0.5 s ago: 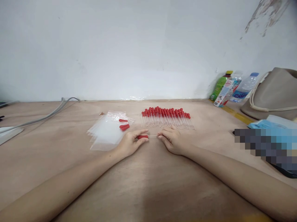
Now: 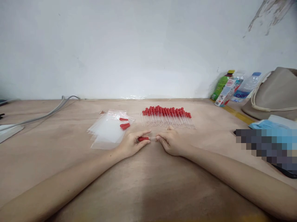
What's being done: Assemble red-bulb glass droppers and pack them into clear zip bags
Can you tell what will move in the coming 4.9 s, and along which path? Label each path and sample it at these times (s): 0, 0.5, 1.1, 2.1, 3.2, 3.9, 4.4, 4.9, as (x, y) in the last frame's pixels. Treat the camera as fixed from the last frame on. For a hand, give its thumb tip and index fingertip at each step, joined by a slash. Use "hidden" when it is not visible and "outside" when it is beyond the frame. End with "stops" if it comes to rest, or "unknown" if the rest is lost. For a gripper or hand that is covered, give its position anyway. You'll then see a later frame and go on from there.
red rubber bulb: (143, 139) (145, 137) (181, 110) hidden hidden hidden hidden hidden
red rubber bulb: (124, 125) (124, 125) (124, 125) (126, 125) (142, 131) (144, 135) (145, 137) (146, 139)
left hand: (149, 141)/(151, 131) (148, 139)/(148, 137) (146, 138)/(147, 136) (131, 126)/(130, 124) (144, 133)/(146, 130) (148, 137)/(148, 136) (150, 140)/(153, 136) (150, 143)/(153, 133)
right hand: (158, 138)/(158, 142) (158, 140)/(156, 142) (180, 114)/(182, 119) (143, 123)/(145, 126) (159, 139)/(158, 141) (160, 138)/(159, 140) (162, 136)/(160, 139) (158, 139)/(161, 144)

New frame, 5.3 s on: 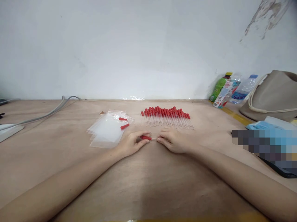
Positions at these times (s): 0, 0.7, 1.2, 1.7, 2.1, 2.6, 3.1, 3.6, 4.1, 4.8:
red rubber bulb: (146, 138) (147, 111) hidden hidden hidden hidden hidden hidden hidden hidden
red rubber bulb: (125, 126) (125, 126) (125, 126) (125, 126) (131, 123) (143, 131) (143, 130) (145, 134) (146, 138) (144, 137)
clear glass dropper tube: hidden hidden hidden hidden (145, 119) (157, 130) (154, 133) (155, 135) stops
left hand: (148, 140)/(151, 133) (146, 140)/(150, 135) (145, 139)/(149, 137) (129, 125)/(126, 125) (134, 124)/(133, 124) (146, 133)/(149, 132) (146, 134)/(148, 133) (147, 135)/(149, 137) (148, 140)/(151, 141) (148, 140)/(151, 136)
right hand: (158, 139)/(160, 143) (145, 114)/(146, 117) (143, 114)/(146, 115) (142, 121)/(142, 121) (144, 116)/(146, 118) (163, 133)/(156, 130) (158, 138)/(152, 133) (159, 137)/(153, 135) (162, 135)/(154, 137) (159, 137)/(158, 138)

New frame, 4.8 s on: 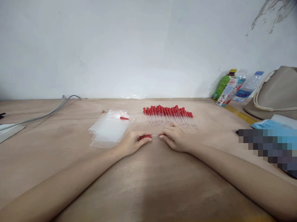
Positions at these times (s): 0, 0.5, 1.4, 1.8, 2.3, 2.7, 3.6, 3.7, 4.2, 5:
red rubber bulb: (146, 136) (145, 136) (152, 133) (173, 105) hidden hidden hidden hidden hidden hidden
clear glass dropper tube: (158, 135) (157, 136) (164, 133) hidden hidden hidden hidden hidden hidden hidden
red rubber bulb: (124, 118) (124, 118) (124, 118) (124, 118) (124, 118) (124, 118) (123, 117) (125, 116) (147, 131) (146, 132)
clear glass dropper tube: hidden hidden hidden hidden hidden hidden (154, 121) (161, 121) (162, 131) (157, 134)
left hand: (150, 139)/(153, 135) (150, 139)/(151, 129) (149, 139)/(150, 129) (153, 141)/(155, 134) (153, 141)/(156, 135) (126, 117)/(129, 115) (122, 119)/(123, 117) (125, 118)/(127, 116) (149, 134)/(148, 133) (149, 134)/(150, 134)
right hand: (162, 137)/(160, 137) (161, 136)/(160, 138) (164, 131)/(166, 134) (175, 112)/(179, 117) (164, 112)/(168, 115) (138, 117)/(140, 118) (155, 121)/(154, 122) (165, 125)/(161, 122) (166, 134)/(163, 132) (161, 135)/(158, 136)

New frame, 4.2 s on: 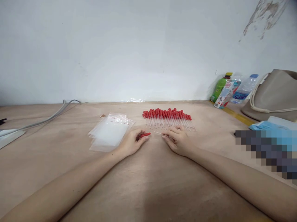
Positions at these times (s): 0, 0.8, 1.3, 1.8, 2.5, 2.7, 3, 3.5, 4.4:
red rubber bulb: (146, 134) (145, 135) (146, 137) (145, 138) (144, 140) (143, 137) (149, 124) (147, 109) hidden
clear glass dropper tube: (161, 134) (156, 138) (157, 138) (157, 137) (155, 139) (153, 137) (159, 129) hidden hidden
left hand: (148, 137)/(148, 136) (148, 137)/(149, 137) (149, 139)/(150, 140) (149, 140)/(151, 131) (149, 142)/(151, 131) (148, 139)/(150, 130) (136, 126)/(136, 122) (132, 128)/(132, 123) (131, 128)/(123, 127)
right hand: (165, 137)/(162, 135) (160, 139)/(157, 139) (161, 138)/(158, 139) (162, 138)/(158, 138) (156, 139)/(159, 144) (155, 137)/(156, 142) (160, 129)/(159, 133) (149, 117)/(151, 121) (161, 146)/(155, 140)

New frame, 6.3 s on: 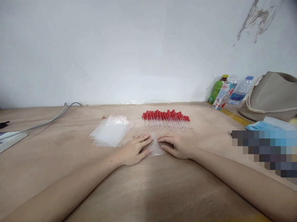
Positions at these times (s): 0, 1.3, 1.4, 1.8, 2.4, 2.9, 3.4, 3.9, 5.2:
clear zip bag: (148, 146) (149, 146) (149, 146) (150, 146) (154, 146) stops
red-bulb glass dropper: hidden hidden hidden hidden hidden (160, 116) (181, 120) (167, 140) (157, 147)
left hand: (151, 152)/(155, 138) (151, 151)/(154, 135) (151, 151)/(154, 135) (150, 150)/(154, 135) (143, 153)/(150, 140) (143, 153)/(149, 142) (143, 154)/(149, 140) (143, 154)/(148, 139) (144, 153)/(146, 145)
right hand: (163, 147)/(157, 142) (167, 166)/(155, 147) (168, 169)/(154, 147) (170, 169)/(155, 155) (166, 128)/(167, 130) (159, 112)/(160, 113) (183, 112)/(184, 115) (174, 138)/(173, 138) (166, 120)/(165, 121)

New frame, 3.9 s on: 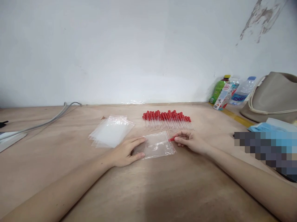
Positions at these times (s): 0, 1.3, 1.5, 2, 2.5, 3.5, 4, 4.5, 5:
red-bulb glass dropper: (168, 141) (158, 149) stops
red-bulb glass dropper: hidden hidden (163, 114) (164, 114) (173, 133) (158, 146) stops
red-bulb glass dropper: hidden hidden hidden hidden hidden (174, 115) (175, 115) (176, 134) (168, 141)
left hand: (143, 155)/(149, 140) (144, 155)/(146, 146) (144, 155)/(149, 143) (144, 156)/(149, 142) (144, 155)/(149, 141) (144, 156)/(151, 143) (144, 156)/(151, 145) (144, 156)/(151, 144) (144, 156)/(150, 139)
right hand: (175, 139)/(174, 139) (166, 120)/(166, 121) (159, 111)/(160, 112) (165, 105)/(165, 108) (178, 127)/(180, 130) (170, 112)/(170, 112) (175, 105)/(175, 108) (182, 126)/(182, 130) (175, 140)/(174, 137)

